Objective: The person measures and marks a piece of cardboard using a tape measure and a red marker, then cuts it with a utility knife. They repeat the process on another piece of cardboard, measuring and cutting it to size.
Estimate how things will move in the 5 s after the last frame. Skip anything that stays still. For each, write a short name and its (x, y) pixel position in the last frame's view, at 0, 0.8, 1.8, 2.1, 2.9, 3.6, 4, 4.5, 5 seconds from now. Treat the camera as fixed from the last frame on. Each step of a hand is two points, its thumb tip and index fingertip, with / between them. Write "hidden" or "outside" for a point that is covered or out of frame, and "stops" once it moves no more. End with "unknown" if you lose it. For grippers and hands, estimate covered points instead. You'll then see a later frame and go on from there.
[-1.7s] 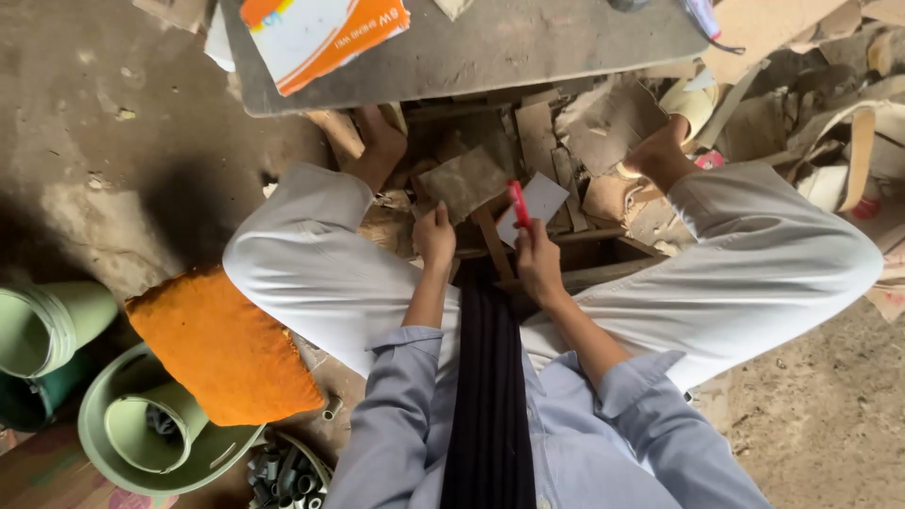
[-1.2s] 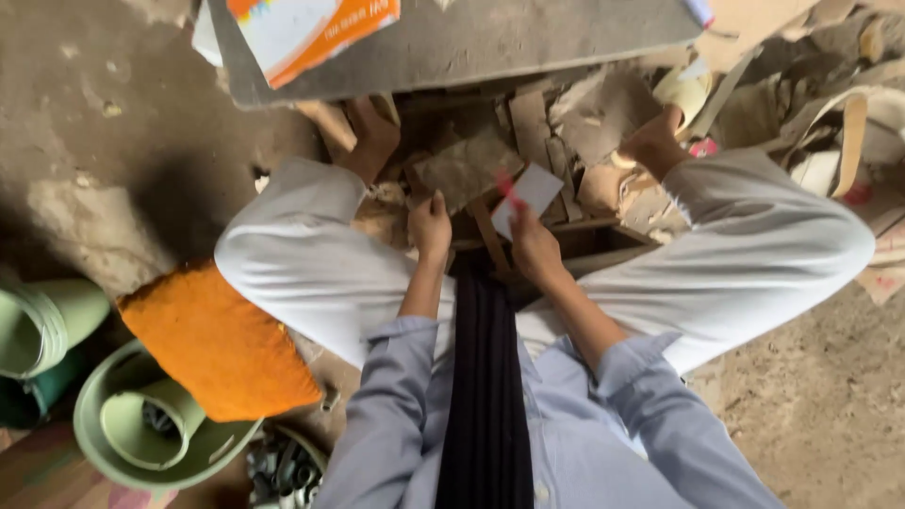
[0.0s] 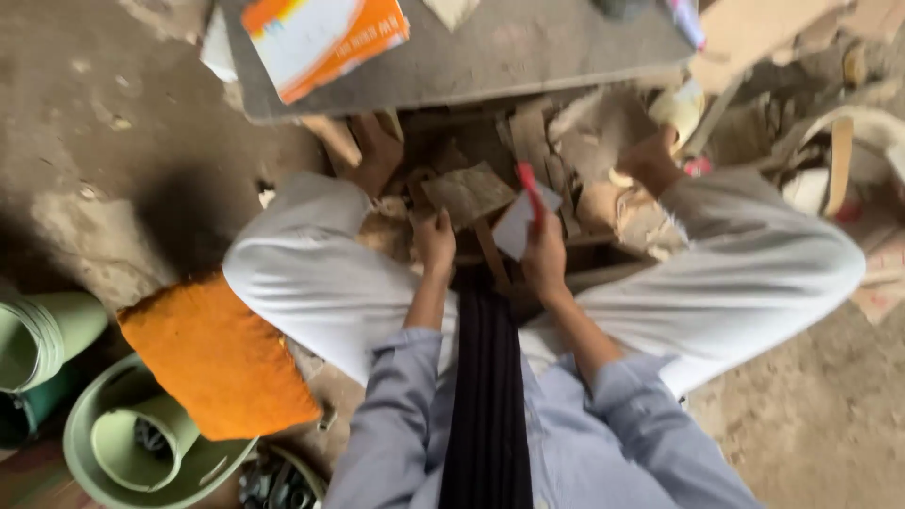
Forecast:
cardboard piece with two circles: (468, 194) (449, 205) (579, 147) (585, 142) (466, 191) (469, 185) (471, 194) (465, 185) (481, 183)
red utility knife: (532, 191) (493, 230) (654, 166) (656, 136) (543, 213) (590, 177) (544, 210) (523, 210) (504, 217)
left hand: (440, 212)/(452, 235) (443, 211)/(452, 237) (503, 212)/(512, 225) (465, 193)/(449, 142) (439, 203)/(431, 230) (451, 203)/(437, 212) (458, 193)/(423, 195) (458, 190)/(451, 204) (457, 201)/(457, 231)
right hand: (532, 225)/(538, 199) (506, 248)/(501, 232) (615, 175)/(604, 194) (618, 149)/(629, 156) (547, 246)/(561, 209) (578, 219)/(595, 186) (539, 233)/(548, 233) (533, 232)/(542, 236) (519, 233)/(537, 240)

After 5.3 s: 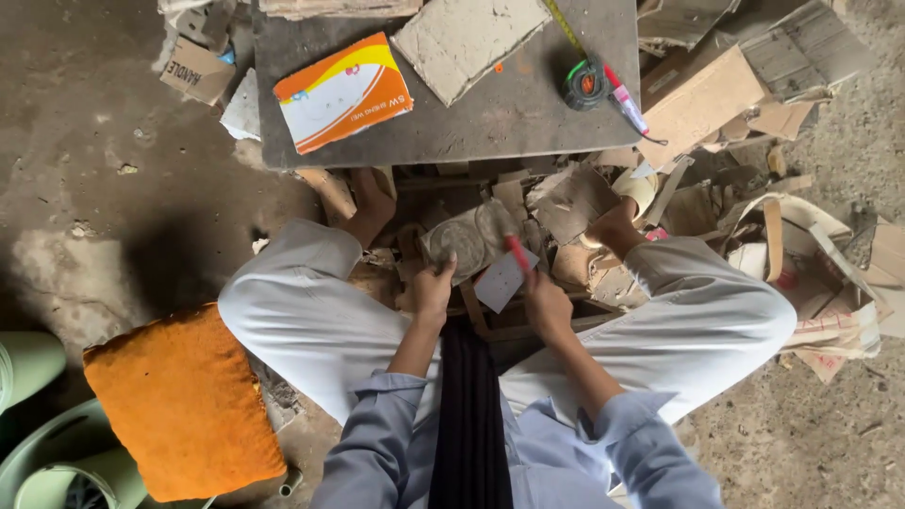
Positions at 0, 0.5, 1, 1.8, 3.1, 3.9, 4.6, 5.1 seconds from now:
cardboard piece with two circles: (470, 240) (478, 237) (481, 239) (453, 217) (332, 100) stops
red utility knife: (518, 254) (540, 255) (495, 266) (555, 240) (513, 75) stops
left hand: (452, 255)/(450, 281) (450, 254)/(445, 272) (453, 255)/(452, 278) (413, 239)/(414, 260) (552, 253)/(563, 218) (520, 269)/(503, 211) (524, 255)/(530, 209) (521, 256)/(514, 210)
right hand: (526, 269)/(531, 290) (545, 271)/(538, 285) (509, 284)/(520, 291) (534, 267)/(537, 272) (625, 199)/(608, 151) (570, 229)/(517, 216) (609, 244)/(563, 198) (560, 249)/(526, 191)

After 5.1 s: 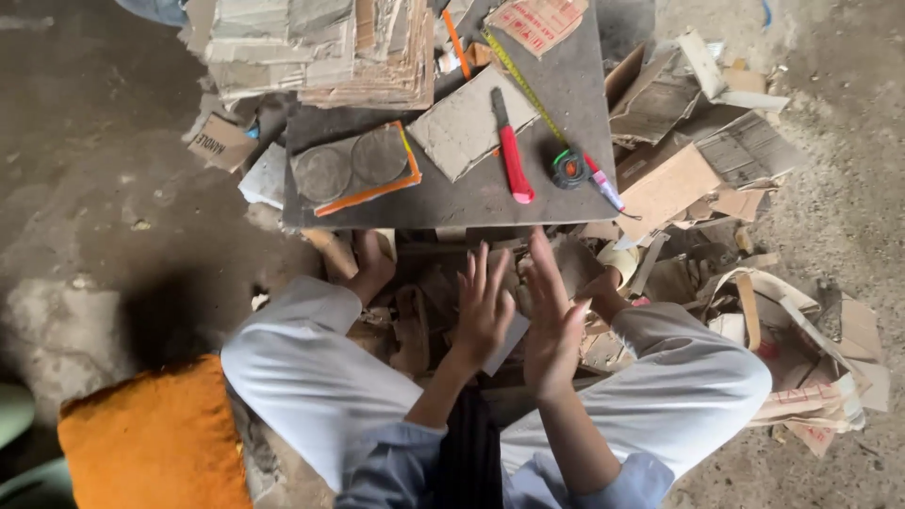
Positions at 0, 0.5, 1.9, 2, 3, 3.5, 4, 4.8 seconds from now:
red utility knife: (511, 150) (511, 150) (545, 228) (547, 257) (521, 317) (511, 320) (499, 330) (527, 311)
plain rectangular cardboard piece: (472, 120) (472, 120) (452, 189) (452, 233) (455, 297) (462, 301) (453, 296) (446, 281)
left hand: (516, 305)/(510, 263) (513, 308)/(508, 262) (431, 233)/(434, 261) (426, 282)/(428, 314) (437, 313)/(432, 312) (446, 310)/(436, 312) (444, 304)/(436, 305) (422, 302)/(418, 299)
right hand: (553, 293)/(521, 244) (556, 262)/(514, 243) (550, 259)/(556, 247) (552, 288)/(554, 276) (510, 332)/(519, 315) (500, 336)/(504, 314) (495, 353)/(491, 319) (514, 334)/(522, 322)

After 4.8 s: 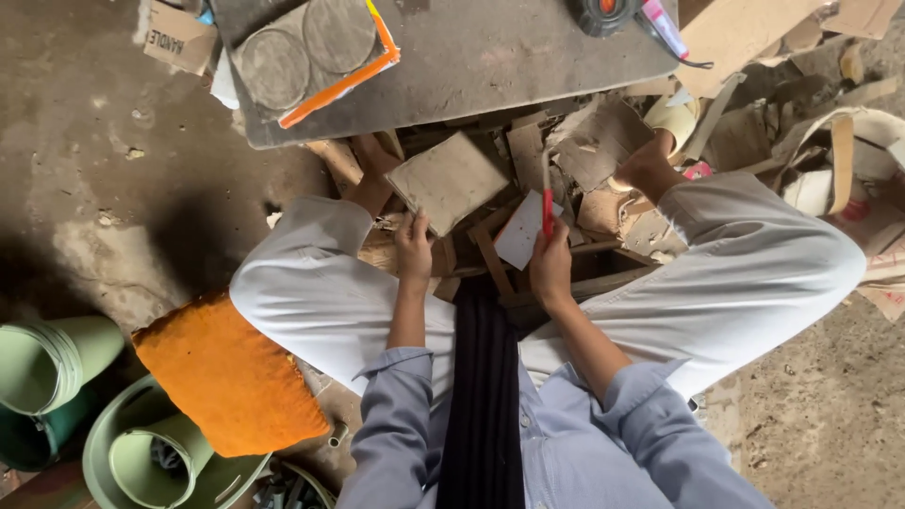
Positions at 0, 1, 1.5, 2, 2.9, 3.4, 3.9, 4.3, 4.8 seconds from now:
cardboard piece with two circles: (305, 51) (305, 51) (305, 51) (305, 51) (305, 51) (284, 46) (302, 43) stops
red utility knife: (547, 206) (537, 221) (547, 135) (497, 31) outside outside (496, 196) (482, 199) (487, 196)
plain rectangular cardboard piece: (447, 182) (444, 176) (410, 167) (324, 92) (451, 35) (452, 26) stops
green and black tape measure: (605, 11) (605, 11) (605, 11) (605, 11) (605, 11) outside (476, 222) stops
left hand: (424, 210)/(421, 204) (417, 205)/(430, 208) (357, 213)/(365, 237) (279, 147)/(286, 148) (386, 71)/(375, 98) (237, 68)/(251, 80) (286, 57)/(259, 21) (317, 61)/(277, 6) (338, 98)/outside
right hand: (535, 233)/(544, 218) (529, 239)/(535, 222) (534, 171)/(521, 169) (487, 79)/(481, 83) outside (581, 6)/outside (464, 244)/(478, 210) (451, 243)/(471, 209) (455, 238)/(476, 207)

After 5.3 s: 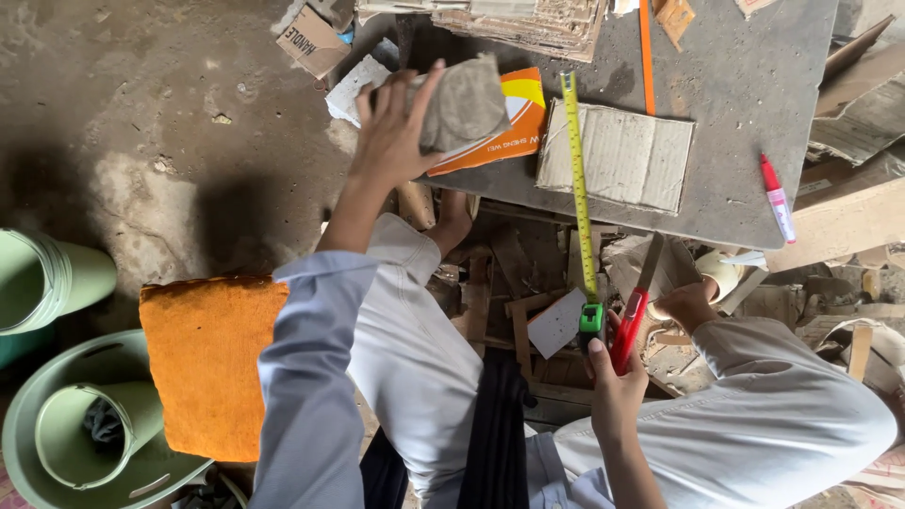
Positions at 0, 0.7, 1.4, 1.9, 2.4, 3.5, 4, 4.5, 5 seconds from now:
cardboard piece with two circles: (445, 106) (723, 98) (694, 101) stops
red utility knife: (635, 311) (753, 352) (542, 279) (528, 280) stops
green and black tape measure: (591, 322) (689, 348) (514, 293) (505, 295) stops
orange and white printed card: (492, 129) (492, 129) (469, 124) (470, 122) (473, 119) (481, 119) stops
left hand: (451, 165)/(438, 65) (699, 151)/(744, 55) (427, 121)/(433, 100) (436, 138)/(454, 86) (442, 126)/(454, 90) (434, 143)/(456, 90) (434, 137)/(457, 89) stops
right hand: (596, 341)/(610, 316) (701, 363)/(715, 343) (514, 305)/(524, 298) (498, 301)/(517, 288) (491, 303)/(507, 293) (496, 307)/(501, 312) (499, 306)/(506, 313) (500, 303)/(505, 305) (499, 302)/(505, 301)

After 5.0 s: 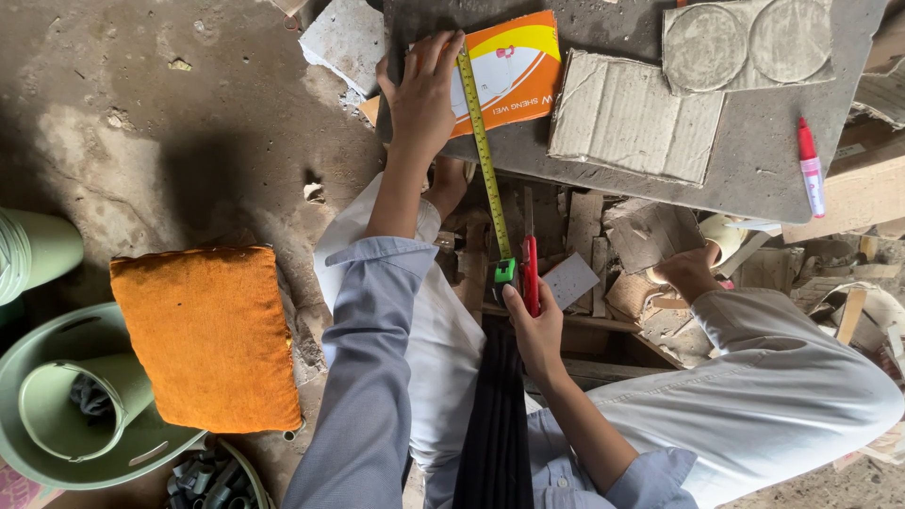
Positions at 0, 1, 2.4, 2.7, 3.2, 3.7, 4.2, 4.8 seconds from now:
red utility knife: (532, 264) (538, 267) (602, 301) (598, 305) (614, 300) (602, 304) (584, 302) (557, 267)
green and black tape measure: (505, 277) (510, 281) (574, 305) (571, 311) (588, 311) (574, 312) (560, 305) (533, 270)
left hand: (428, 95)/(460, 36) (447, 83)/(468, 15) (585, 94)/(644, 58) (579, 93)/(657, 55) (584, 97)/(646, 62) (587, 100)/(632, 72) (603, 109)/(635, 70) (607, 181)/(631, 73)
right hand: (507, 288)/(512, 285) (514, 296)/(525, 274) (575, 320)/(577, 308) (573, 326)/(573, 318) (596, 324)/(597, 317) (579, 326)/(586, 320) (561, 320)/(573, 306) (525, 285)/(549, 269)

